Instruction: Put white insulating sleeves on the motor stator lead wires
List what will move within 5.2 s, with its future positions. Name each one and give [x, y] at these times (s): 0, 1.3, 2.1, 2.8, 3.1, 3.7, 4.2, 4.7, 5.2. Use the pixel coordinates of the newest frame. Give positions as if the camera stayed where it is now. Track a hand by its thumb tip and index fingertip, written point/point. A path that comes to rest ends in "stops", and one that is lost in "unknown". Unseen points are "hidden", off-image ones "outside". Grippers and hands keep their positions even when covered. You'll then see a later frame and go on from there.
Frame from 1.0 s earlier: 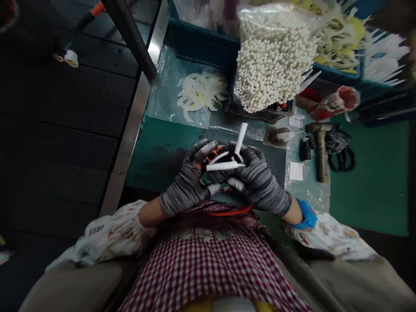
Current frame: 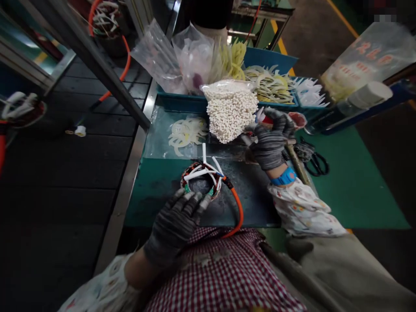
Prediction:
motor stator with orange cable: [201, 182] [201, 182] [201, 182] [198, 182] [202, 183] [189, 184] stops
thin white tie: hidden hidden [214, 200] [216, 201] [217, 201] [212, 181] [213, 176] [212, 167] [212, 168]
left hand: [193, 208]/[209, 198] [211, 200]/[211, 196] [212, 199]/[211, 196] [213, 199]/[213, 195] [201, 200]/[206, 196] [172, 203]/[188, 201] [197, 199]/[188, 197] [198, 199]/[193, 196] [201, 201]/[192, 197]

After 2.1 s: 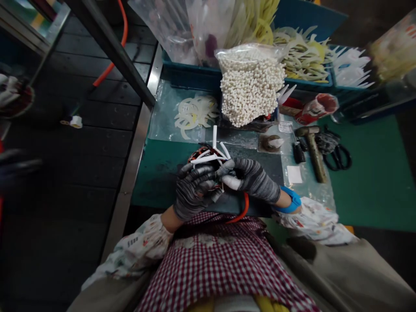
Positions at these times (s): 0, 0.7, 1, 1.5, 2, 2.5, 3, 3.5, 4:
motor stator with orange cable: [208, 168] [205, 168] [209, 169] [195, 169] stops
thin white tie: [222, 187] [223, 188] [224, 188] [220, 168] [221, 163] [221, 152] stops
thin white tie: hidden hidden hidden hidden hidden hidden [214, 190] [207, 199] [207, 192]
left hand: [219, 186]/[218, 183] [220, 186]/[220, 182] [207, 186]/[212, 182] [177, 187]/[193, 186] [203, 184]/[194, 181] [204, 185]/[199, 181] [207, 187]/[198, 183] [203, 187]/[199, 182] [200, 189]/[200, 183]
right hand: [221, 179]/[218, 176] [205, 174]/[203, 173] [225, 156]/[225, 141] [195, 156]/[188, 138] [223, 93]/[228, 81] [248, 118]/[255, 99] [244, 197]/[240, 197] [215, 198]/[220, 199] [207, 179]/[204, 168]

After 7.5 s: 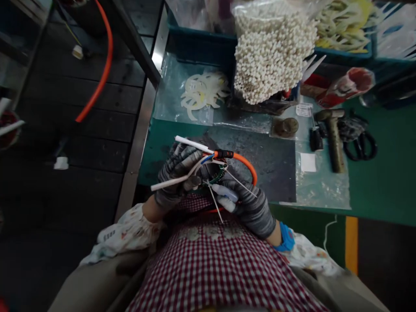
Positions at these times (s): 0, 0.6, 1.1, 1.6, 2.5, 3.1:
motor stator with orange cable: [208, 169] [212, 172] [237, 159] [240, 151] [228, 154] [220, 156]
thin white tie: [216, 204] [220, 203] [238, 192] [247, 180] [226, 192] [210, 201]
left hand: [199, 177]/[204, 154] [205, 182]/[212, 157] [249, 148]/[249, 135] [256, 129]/[249, 125] unknown

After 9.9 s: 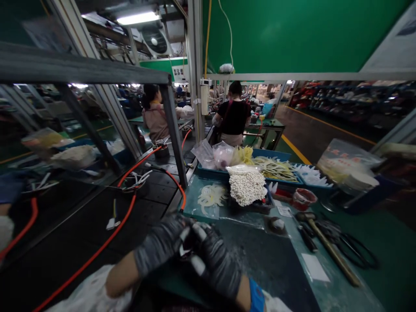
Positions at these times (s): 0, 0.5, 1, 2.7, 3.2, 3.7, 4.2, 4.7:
motor stator with orange cable: [188, 243] [203, 248] [207, 244] [208, 253] [207, 254] [211, 248] [210, 246] [207, 249]
curved green circuit board: hidden hidden hidden hidden [229, 266] [236, 261] [245, 242] [220, 258]
right hand: [190, 262]/[189, 228] [192, 279]/[189, 246] [230, 306]/[218, 294] [230, 266]/[222, 264] [246, 262]/[240, 248] [239, 280]/[237, 277] [239, 243]/[243, 246] [214, 271]/[210, 257]

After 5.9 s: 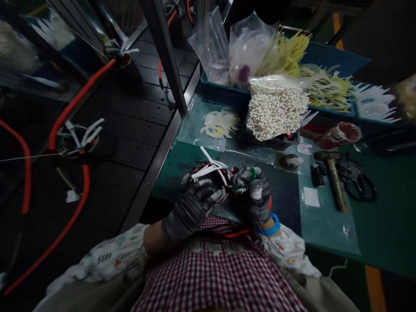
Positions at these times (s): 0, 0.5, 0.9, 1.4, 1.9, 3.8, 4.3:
motor stator with orange cable: [211, 182] [209, 182] [217, 198] [226, 201] [228, 205] [220, 176] [219, 177]
curved green circuit board: [247, 175] [199, 189] hidden hidden hidden [221, 188] [215, 187]
left hand: [209, 202]/[222, 195] [184, 191]/[189, 174] [212, 217]/[221, 180] [221, 216]/[231, 187] [224, 218]/[230, 190] [218, 194]/[224, 193] [204, 196]/[219, 192]
right hand: [251, 183]/[231, 175] [199, 196]/[196, 187] [209, 214]/[204, 206] [229, 206]/[233, 184] [224, 214]/[228, 188] [248, 164]/[242, 159] [282, 131]/[287, 132]

